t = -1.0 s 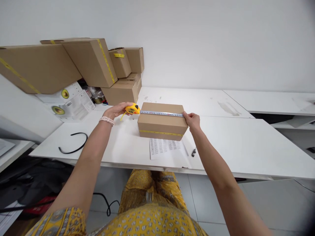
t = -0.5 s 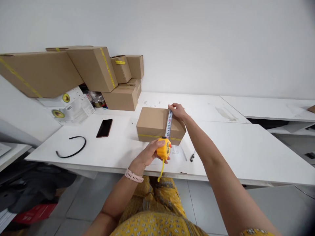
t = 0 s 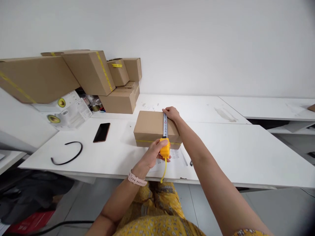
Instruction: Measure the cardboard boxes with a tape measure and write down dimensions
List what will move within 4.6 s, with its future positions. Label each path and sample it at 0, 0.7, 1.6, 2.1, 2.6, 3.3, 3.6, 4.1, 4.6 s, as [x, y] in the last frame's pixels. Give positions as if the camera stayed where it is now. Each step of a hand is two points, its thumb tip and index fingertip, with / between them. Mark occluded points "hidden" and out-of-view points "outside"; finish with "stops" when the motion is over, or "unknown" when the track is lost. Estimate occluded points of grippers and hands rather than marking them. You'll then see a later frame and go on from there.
yellow tape measure: [164, 147] [132, 144] [165, 159] [168, 161] [168, 161] [160, 164] [128, 148] [131, 145] [150, 185]
small cardboard box with yellow tape stripe: [157, 128] [157, 128] [164, 122] [164, 121] [163, 122] [163, 123] [163, 128] [160, 125] [158, 128]
left hand: [170, 141]/[168, 145] [135, 143]/[132, 139] [170, 160]/[167, 151] [174, 163]/[169, 153] [173, 164]/[170, 153] [164, 167]/[162, 152] [131, 148]/[126, 140] [134, 144]/[131, 140] [152, 197]/[155, 175]
right hand: [163, 111]/[166, 116] [195, 123]/[189, 123] [179, 110]/[176, 110] [179, 111]/[170, 107] [179, 110]/[170, 107] [179, 111]/[173, 104] [181, 118]/[184, 106] [178, 130]/[182, 121] [204, 136]/[197, 130]

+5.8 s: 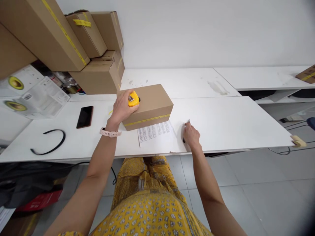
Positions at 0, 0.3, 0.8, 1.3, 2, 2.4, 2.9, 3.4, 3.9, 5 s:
black and white pen: [186, 130] [191, 131] [169, 132] [172, 132] stops
left hand: [138, 105]/[133, 91] [152, 138]/[154, 130] [158, 156]/[160, 143] [161, 153]/[160, 142] stops
right hand: [186, 128]/[185, 125] [192, 130]/[190, 127] [166, 128]/[159, 129] [159, 132]/[161, 133] [160, 133]/[164, 137] stops

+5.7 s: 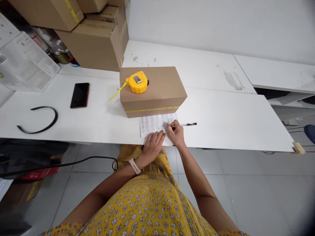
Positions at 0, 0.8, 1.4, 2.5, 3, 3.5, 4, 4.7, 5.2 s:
yellow tape measure: [138, 82] [138, 82] [138, 82] [138, 82] [136, 84] [158, 84] [111, 73] [106, 80] [107, 80]
black and white pen: [182, 125] [181, 124] [183, 125] [195, 134] [187, 134] stops
left hand: [163, 145]/[165, 134] [163, 145]/[164, 133] [163, 145]/[164, 134] [163, 147]/[162, 137] [141, 94]/[126, 71] [160, 78]/[160, 83] [107, 61]/[113, 69] [103, 69]/[112, 76] [103, 76]/[109, 79]
right hand: [167, 124]/[171, 128] [167, 125]/[171, 128] [168, 124]/[172, 128] [189, 122]/[187, 120] [198, 125]/[194, 116] [187, 87]/[175, 90] [191, 68]/[194, 81] [177, 81]/[177, 88] [181, 78]/[184, 88]

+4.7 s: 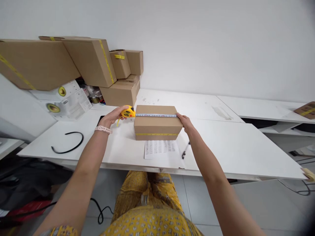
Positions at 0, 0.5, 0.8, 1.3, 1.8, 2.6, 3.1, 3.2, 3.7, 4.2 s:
yellow tape measure: [128, 113] [129, 113] [160, 155] [172, 144] [156, 143] [147, 132] [162, 154] [163, 154] [165, 155] [131, 137]
small cardboard box with yellow tape stripe: [157, 123] [157, 123] [157, 123] [157, 123] [157, 123] [161, 118] [159, 114] [159, 114] [159, 114] [160, 117]
left hand: [130, 107]/[133, 110] [131, 111]/[132, 112] [166, 153]/[166, 148] [181, 136]/[176, 139] [165, 144]/[158, 136] [156, 136]/[149, 125] [169, 155]/[164, 146] [169, 156]/[165, 148] [170, 159]/[167, 149] [136, 141]/[129, 130]
right hand: [176, 113]/[177, 118] [179, 111]/[182, 118] [173, 101]/[175, 107] [164, 104]/[167, 108] [186, 98]/[179, 102] [178, 106]/[174, 107] [177, 104]/[169, 97] [177, 104]/[168, 99] [176, 104]/[167, 100] [178, 106]/[181, 97]

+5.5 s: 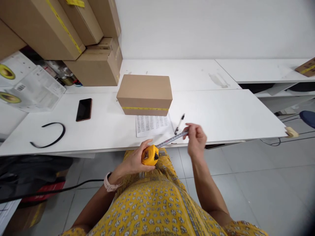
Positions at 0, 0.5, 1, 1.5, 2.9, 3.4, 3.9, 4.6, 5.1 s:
yellow tape measure: [150, 155] [127, 97] [137, 87] stops
black and white pen: [180, 124] [181, 123] [184, 122] [191, 134] [175, 123] stops
left hand: [154, 168]/[153, 141] [137, 106]/[124, 88] [151, 110]/[152, 103] [164, 147]/[164, 135] stops
right hand: [191, 126]/[185, 126] [174, 128]/[174, 124] [184, 123]/[184, 118] [187, 127]/[185, 132] [163, 125]/[166, 128] stops

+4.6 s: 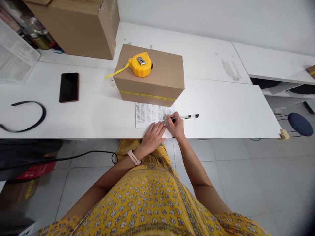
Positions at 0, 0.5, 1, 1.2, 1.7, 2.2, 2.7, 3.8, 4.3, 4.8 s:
black and white pen: [184, 117] [183, 117] [184, 117] [184, 117] [184, 116] [186, 116] [185, 115] [185, 116] [191, 117] [191, 119]
right hand: [167, 116]/[171, 120] [167, 116]/[171, 120] [168, 116]/[171, 120] [168, 116]/[171, 120] [169, 116]/[172, 120] [169, 116]/[172, 120] [169, 116]/[172, 120] [169, 116]/[172, 120] [173, 114]/[175, 118] [196, 113]/[190, 108]

